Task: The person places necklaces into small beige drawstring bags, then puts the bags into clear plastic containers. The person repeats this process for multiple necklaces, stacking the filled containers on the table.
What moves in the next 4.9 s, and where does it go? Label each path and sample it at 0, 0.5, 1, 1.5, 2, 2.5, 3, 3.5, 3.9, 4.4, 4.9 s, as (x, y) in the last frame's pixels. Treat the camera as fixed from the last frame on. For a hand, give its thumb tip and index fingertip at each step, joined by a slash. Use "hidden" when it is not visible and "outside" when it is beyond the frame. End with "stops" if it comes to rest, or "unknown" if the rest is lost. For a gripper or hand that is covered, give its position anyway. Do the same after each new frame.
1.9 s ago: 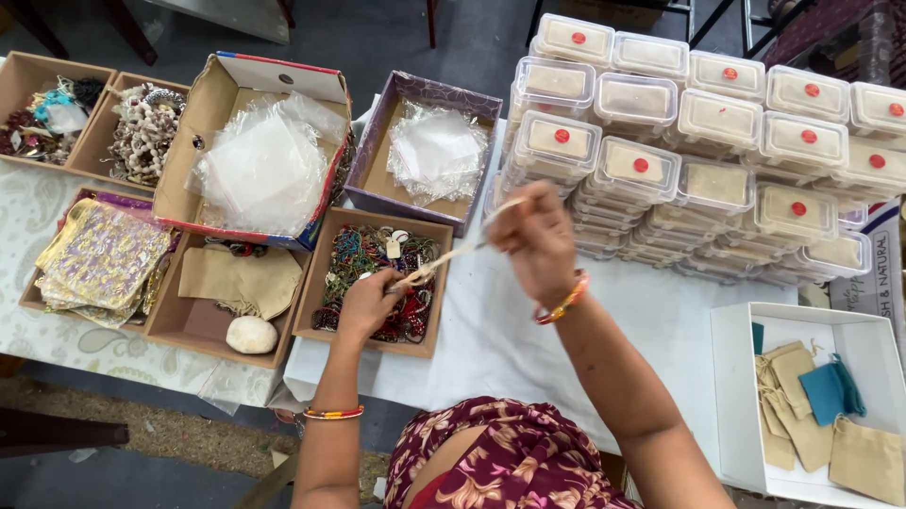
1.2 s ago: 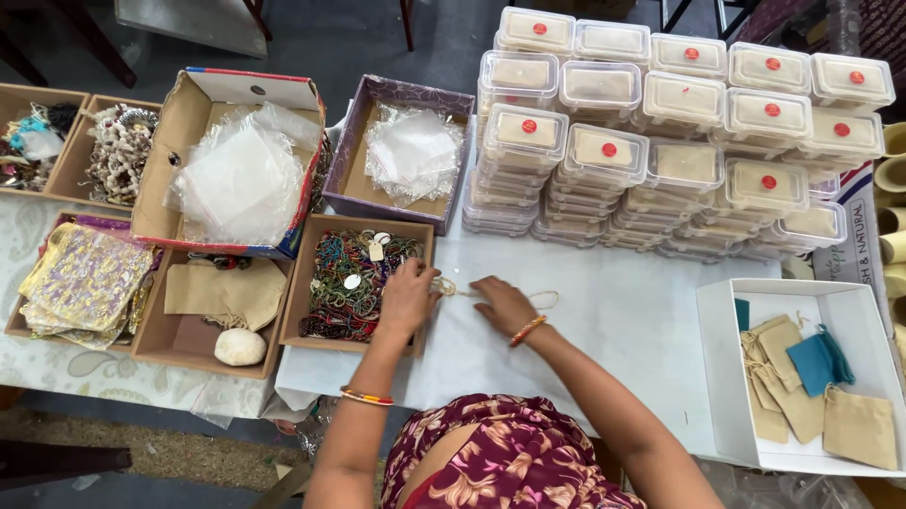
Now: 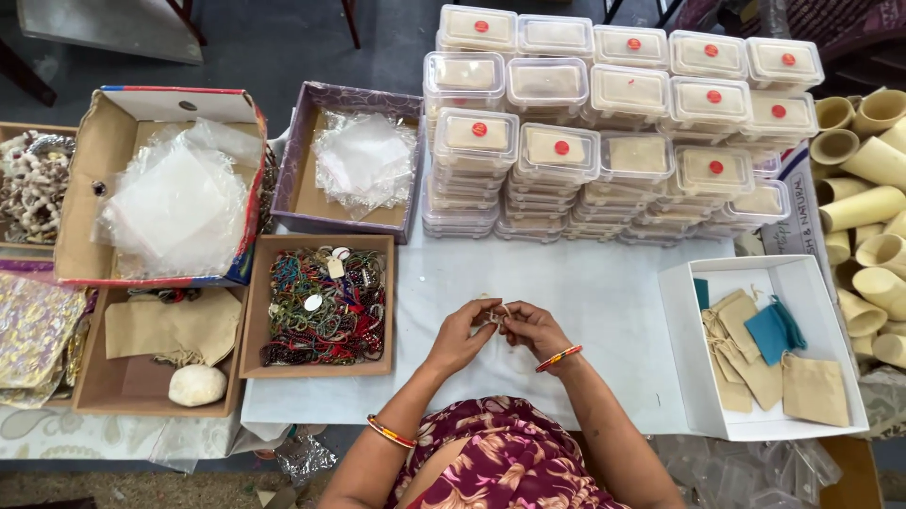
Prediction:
thin gold bead necklace: (497, 317) (505, 313) (487, 319) (494, 311) (519, 287) (577, 317) (558, 316) (495, 314) (486, 313) (484, 304) (488, 317)
left hand: (495, 325)/(497, 300) (476, 307)/(476, 302) (483, 312)/(480, 303) (467, 299)/(467, 291) (443, 286)/(440, 274) (479, 315)/(483, 302) (403, 284)/(405, 280) (486, 310)/(481, 290) (483, 288)/(498, 285) (481, 295)/(496, 295) (483, 309)/(500, 314)
right hand: (509, 318)/(500, 312) (524, 316)/(523, 307) (487, 329)/(491, 314) (537, 320)/(526, 299) (590, 298)/(587, 281) (514, 321)/(513, 307) (567, 313)/(571, 310) (493, 318)/(494, 311) (495, 321)/(498, 318) (500, 312)/(502, 316) (503, 313)/(504, 314)

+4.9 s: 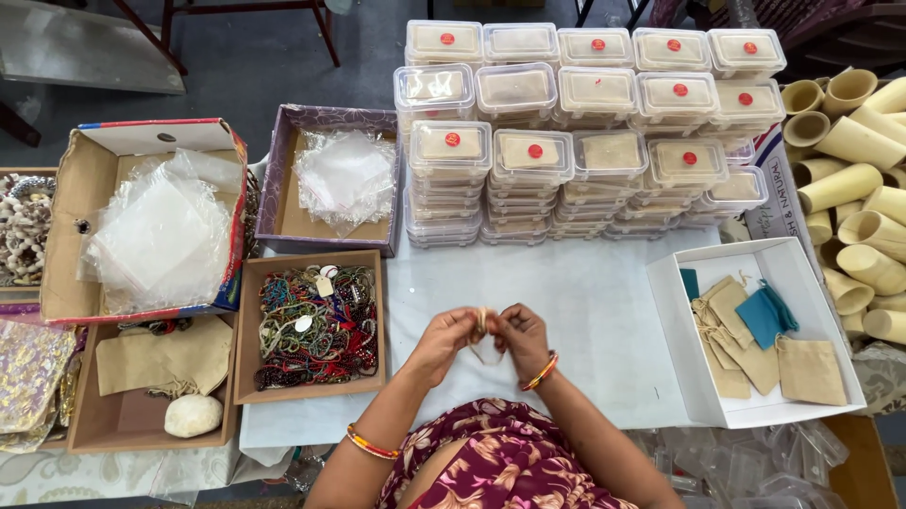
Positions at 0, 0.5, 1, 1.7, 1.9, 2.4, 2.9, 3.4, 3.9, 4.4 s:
thin gold bead necklace: (483, 324) (491, 299) (484, 285) (492, 285) (485, 288) (508, 273) (525, 270) stops
left hand: (477, 316)/(494, 320) (484, 286)/(495, 301) (487, 295)/(483, 276) (492, 296)/(489, 287) (484, 297)/(483, 283) (390, 215)/(389, 212) (342, 195)/(326, 173) (355, 195)/(347, 190) (317, 201)/(314, 201) (298, 201)/(278, 180)
right hand: (497, 318)/(499, 319) (504, 289)/(505, 285) (495, 295)/(493, 286) (495, 295)/(493, 278) (492, 294)/(492, 283) (511, 269)/(511, 261) (529, 266)/(530, 258) stops

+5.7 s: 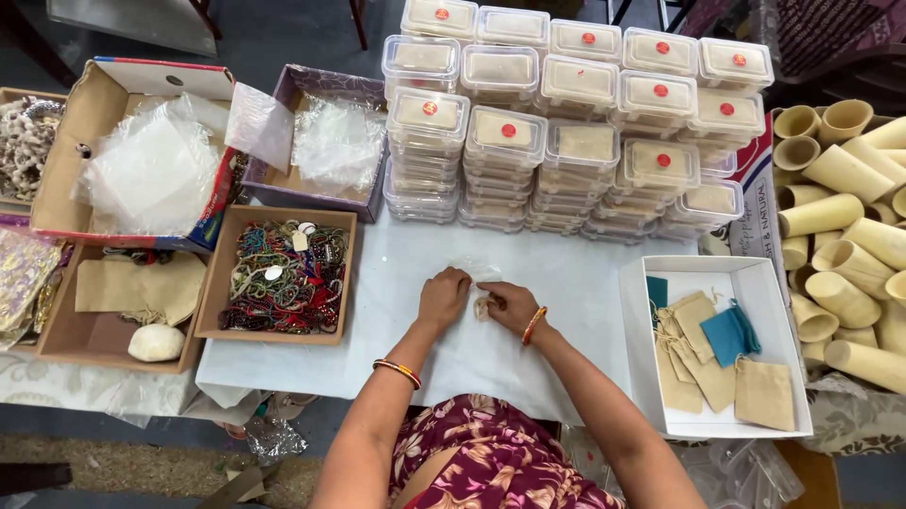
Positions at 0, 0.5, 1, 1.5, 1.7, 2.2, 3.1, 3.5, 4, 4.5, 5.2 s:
thin gold bead necklace: (483, 307) (484, 308) (484, 289) (488, 291) (483, 267) (482, 272) (480, 261) (477, 257) stops
small clear zip bag: (478, 276) (469, 272) (484, 274) (478, 275) (480, 267) (481, 271) (484, 255) (481, 277) stops
left hand: (467, 280)/(467, 283) (457, 263)/(455, 262) (468, 279)/(466, 261) (466, 270)/(475, 269) (479, 282)/(478, 269) (472, 269)/(484, 253) (471, 247)/(471, 241) (454, 284)/(459, 269) (462, 254)/(438, 228) (452, 242)/(437, 218) (453, 244)/(437, 218)
right hand: (490, 307)/(480, 283) (488, 307)/(481, 299) (484, 295)/(480, 281) (495, 290)/(492, 280) (494, 266)/(490, 260) (493, 290)/(488, 263) (510, 248)/(510, 241) (497, 286)/(499, 270) (473, 257)/(483, 234) (486, 239)/(490, 228) (486, 245)/(492, 223)

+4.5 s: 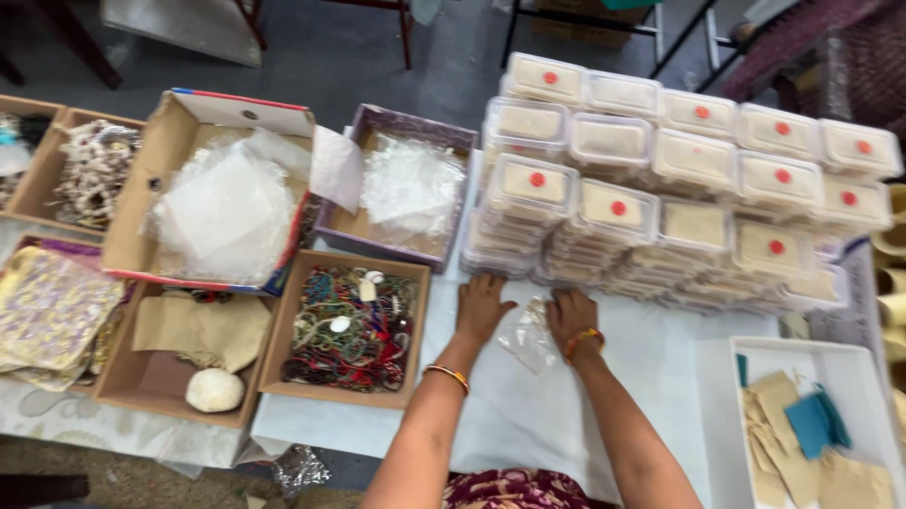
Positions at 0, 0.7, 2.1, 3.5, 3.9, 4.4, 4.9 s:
thin gold bead necklace: (534, 311) (534, 311) (534, 311) hidden (544, 330) (544, 359) (547, 356)
small clear zip bag: (528, 335) (528, 335) (534, 341) (534, 330) (540, 345) (539, 351) (551, 334)
left hand: (517, 305)/(503, 279) (517, 307)/(502, 278) (536, 323)/(528, 309) (558, 351)/(541, 318) (526, 357)/(534, 354) (530, 353)/(522, 341) (545, 338)/(539, 334)
right hand: (551, 304)/(556, 292) (550, 310)/(558, 288) (594, 317)/(606, 297) (562, 331)/(561, 326) (585, 375)/(583, 372) (564, 359)/(570, 359) (572, 359)/(576, 350)

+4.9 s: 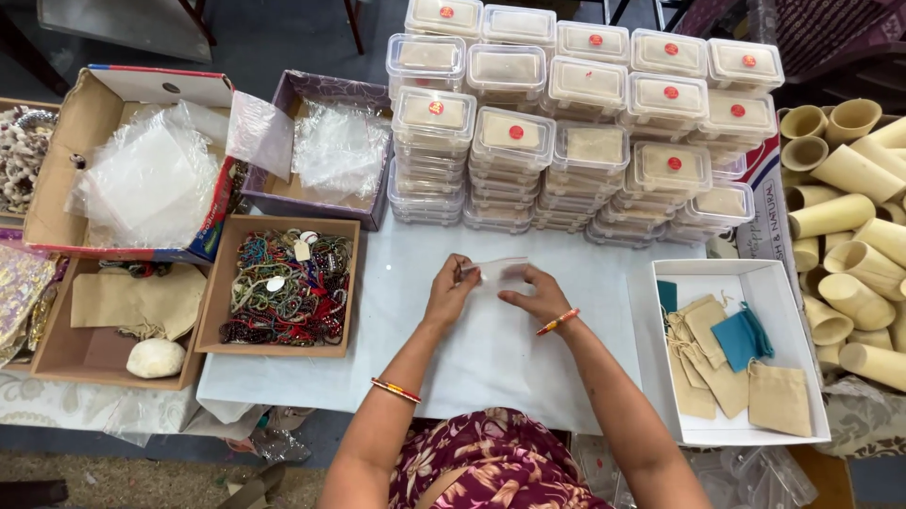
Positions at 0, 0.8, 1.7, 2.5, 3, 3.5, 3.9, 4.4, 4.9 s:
thin gold bead necklace: (488, 292) (488, 283) (483, 279) (507, 279) (524, 289) (509, 294) hidden hidden hidden
small clear zip bag: (494, 274) (475, 273) (487, 253) (518, 260) (519, 279) (511, 286) (520, 282) (482, 303) (480, 302)
left hand: (478, 271)/(474, 270) (475, 278)/(472, 265) (486, 277)/(490, 268) (497, 269)/(506, 270) (517, 297)/(513, 264) (503, 282)/(505, 275) (499, 277)/(504, 280) (474, 307)/(473, 291) (475, 307)/(470, 290)
right hand: (505, 287)/(509, 279) (506, 284)/(511, 273) (505, 271)/(522, 231) (524, 286)/(526, 271) (533, 277)/(531, 261) (529, 285)/(529, 274) (527, 280)/(530, 269) (698, 315)/(710, 305) (717, 311)/(722, 312)

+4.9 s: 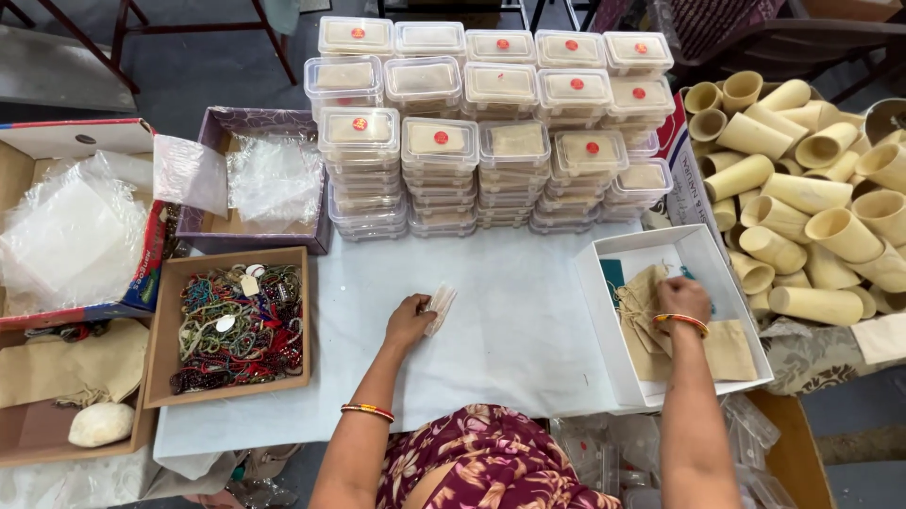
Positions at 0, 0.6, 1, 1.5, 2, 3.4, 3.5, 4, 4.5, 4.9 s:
small clear zip bag: (439, 308) (410, 306) (421, 305) (441, 313) (434, 299) (437, 299) (439, 305) (449, 284) (453, 281) (451, 294)
small beige drawstring pouch: (644, 296) (407, 291) (405, 281) stops
left hand: (434, 314)/(428, 299) (419, 315)/(417, 296) (425, 311)/(420, 300) (432, 305)/(434, 297) (432, 299)/(436, 287) (420, 298)/(422, 295) (419, 294)/(423, 291) (441, 308)/(440, 294) (433, 287)/(442, 290) (435, 291)/(442, 284)
right hand: (659, 280)/(664, 280) (431, 294)/(427, 270) (427, 302)/(426, 294) (445, 298)/(443, 291) (448, 300)/(443, 292) (460, 296)/(453, 283) (461, 294)/(456, 283) (457, 299)/(455, 284) (464, 296)/(462, 286) (470, 288)/(466, 284)

